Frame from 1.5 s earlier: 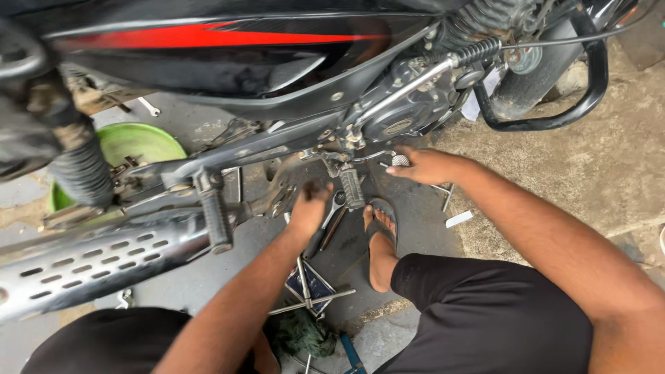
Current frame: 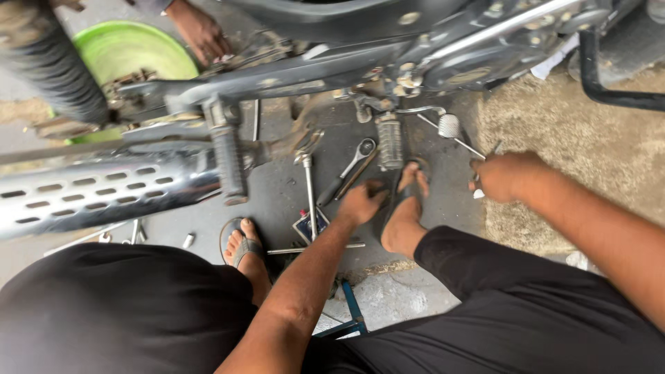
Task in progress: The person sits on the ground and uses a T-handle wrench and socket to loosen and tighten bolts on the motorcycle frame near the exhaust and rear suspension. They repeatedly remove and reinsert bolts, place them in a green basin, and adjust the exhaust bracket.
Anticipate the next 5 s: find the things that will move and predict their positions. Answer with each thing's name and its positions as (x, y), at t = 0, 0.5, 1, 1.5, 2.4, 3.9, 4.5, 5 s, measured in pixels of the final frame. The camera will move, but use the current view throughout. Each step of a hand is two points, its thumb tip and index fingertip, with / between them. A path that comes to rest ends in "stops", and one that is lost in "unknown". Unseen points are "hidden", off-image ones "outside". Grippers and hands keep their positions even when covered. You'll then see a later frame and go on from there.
T-handle socket wrench: (257, 121) (261, 158) (266, 197) (365, 262) (401, 207) (430, 238) (372, 195) (360, 174)
left hand: (385, 192)/(380, 182) (280, 142)/(258, 133) (320, 192)/(300, 193) (387, 233)/(376, 225) (312, 143)/(295, 133) (443, 138)/(425, 123) (434, 147)/(420, 135) (442, 145)/(423, 137)
right hand: (465, 187)/(470, 167) (394, 336)/(385, 295) (408, 297)/(413, 272) (379, 245)/(400, 217) (400, 218)/(405, 203) (427, 295)/(426, 272) (377, 245)/(378, 225) (376, 231)/(378, 213)

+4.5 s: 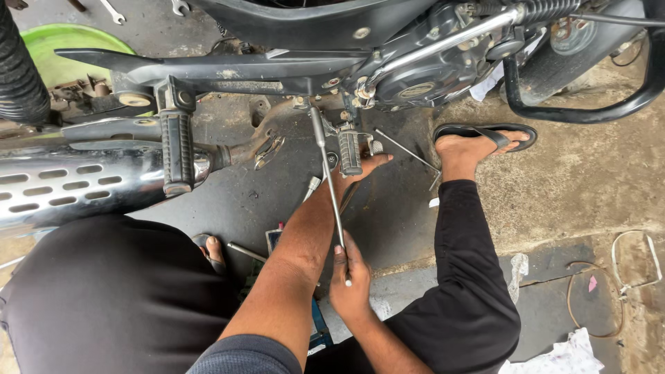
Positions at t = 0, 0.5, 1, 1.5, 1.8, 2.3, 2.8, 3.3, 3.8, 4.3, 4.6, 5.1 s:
T-handle socket wrench: (331, 187) (333, 176) (341, 167) (345, 186) (344, 180) (344, 176) (338, 174) (331, 178) (332, 175) (335, 172) (336, 174) (337, 177)
left hand: (391, 157)/(378, 147) (397, 155)/(380, 148) (332, 161)/(355, 180) (331, 156)/(346, 178) (334, 155)/(349, 175) (335, 154)/(349, 169) (159, 144)/(215, 112) (211, 115)/(208, 118) (274, 156)/(306, 173) (350, 201)/(358, 203) (350, 196)/(356, 201) (348, 192)/(353, 199)
right hand: (339, 248)/(341, 229) (338, 234)/(340, 217) (355, 222)/(351, 210) (385, 249)/(384, 244) (372, 239)/(369, 230) (344, 255)/(371, 230) (336, 246)/(358, 222) (334, 245)/(345, 220) (365, 222)/(350, 217) (356, 238)/(348, 245) (354, 244)/(349, 249) (345, 250)/(349, 249)

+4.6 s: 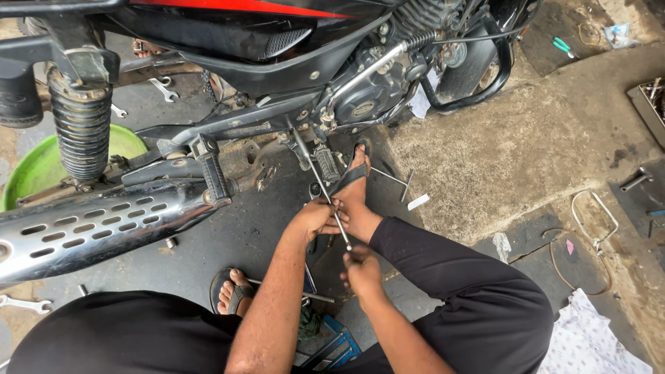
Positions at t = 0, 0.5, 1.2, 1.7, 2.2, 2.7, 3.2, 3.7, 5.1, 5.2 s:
left hand: (338, 202)/(344, 206) (336, 200)/(342, 206) (334, 202)/(339, 206) (334, 201)/(339, 204) (332, 199)/(337, 201) (333, 197)/(336, 200) (333, 195)/(335, 197) (331, 191)/(333, 195) (333, 194)/(337, 205) (333, 194)/(336, 203)
right hand: (351, 244)/(349, 251) (345, 247)/(349, 247) (348, 244)/(345, 246) (355, 241)/(340, 253) (346, 246)/(338, 257) (347, 242)/(349, 244) (356, 237)/(341, 253) (349, 241)/(336, 246) (344, 242)/(341, 251) (348, 239)/(343, 251)

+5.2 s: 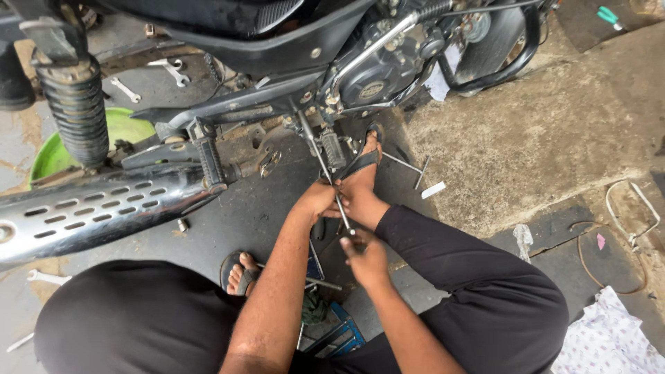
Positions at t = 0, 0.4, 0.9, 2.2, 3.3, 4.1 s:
T-handle socket wrench: (326, 172) (327, 169) (327, 169) (315, 167) (323, 158) (329, 201)
left hand: (340, 180)/(344, 189) (340, 178)/(343, 186) (340, 176)/(345, 182) (387, 198)/(386, 201) (348, 225)/(351, 229) (284, 251)/(287, 228)
right hand: (355, 226)/(351, 238) (362, 219)/(346, 232) (344, 230)/(356, 204) (345, 197)/(339, 212) (340, 217)/(350, 205) (348, 259)/(350, 256)

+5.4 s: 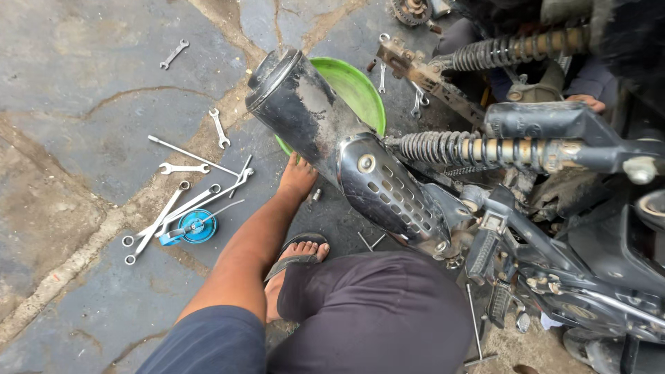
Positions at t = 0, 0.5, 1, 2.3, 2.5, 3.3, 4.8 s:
green plastic basin: (332, 109) (302, 185) (293, 198) stops
metal bolt: hidden (323, 189) hidden (466, 303) (443, 304) (458, 242) (466, 215)
left hand: (315, 174)/(314, 167) (316, 253)/(309, 246) (321, 206)/(325, 193) (460, 319)/(458, 318) (425, 323)/(424, 320) (357, 206)/(384, 194) (315, 216)/(309, 214)

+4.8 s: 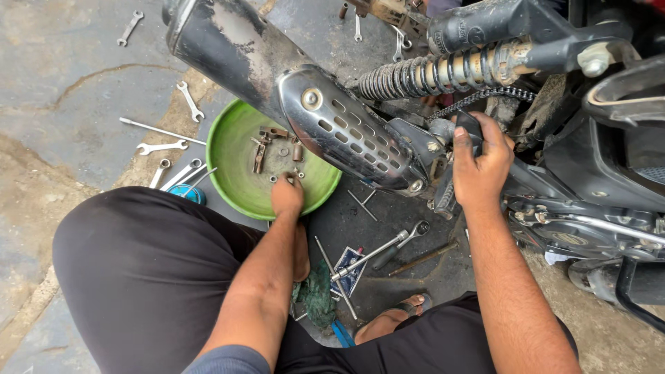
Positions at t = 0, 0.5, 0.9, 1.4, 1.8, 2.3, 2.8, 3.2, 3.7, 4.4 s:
small metal nut: (290, 179) hidden hidden hidden hidden hidden hidden (475, 136) hidden hidden
left hand: (297, 175)/(291, 174) (300, 155)/(292, 150) (303, 135)/(294, 129) (293, 146)/(291, 133) (301, 175)/(298, 165) (309, 183)/(298, 175) (402, 219)/(389, 213) (458, 127)/(445, 135) (418, 116)/(433, 94) (420, 113)/(412, 100)
right hand: (458, 129)/(464, 120) (469, 132)/(468, 122) (473, 134)/(472, 128) (475, 138)/(469, 128) (473, 137)/(468, 124) (465, 135)/(465, 122) (479, 149)/(497, 116) (500, 154)/(504, 134) (444, 103)/(439, 97) (465, 81)/(457, 77)

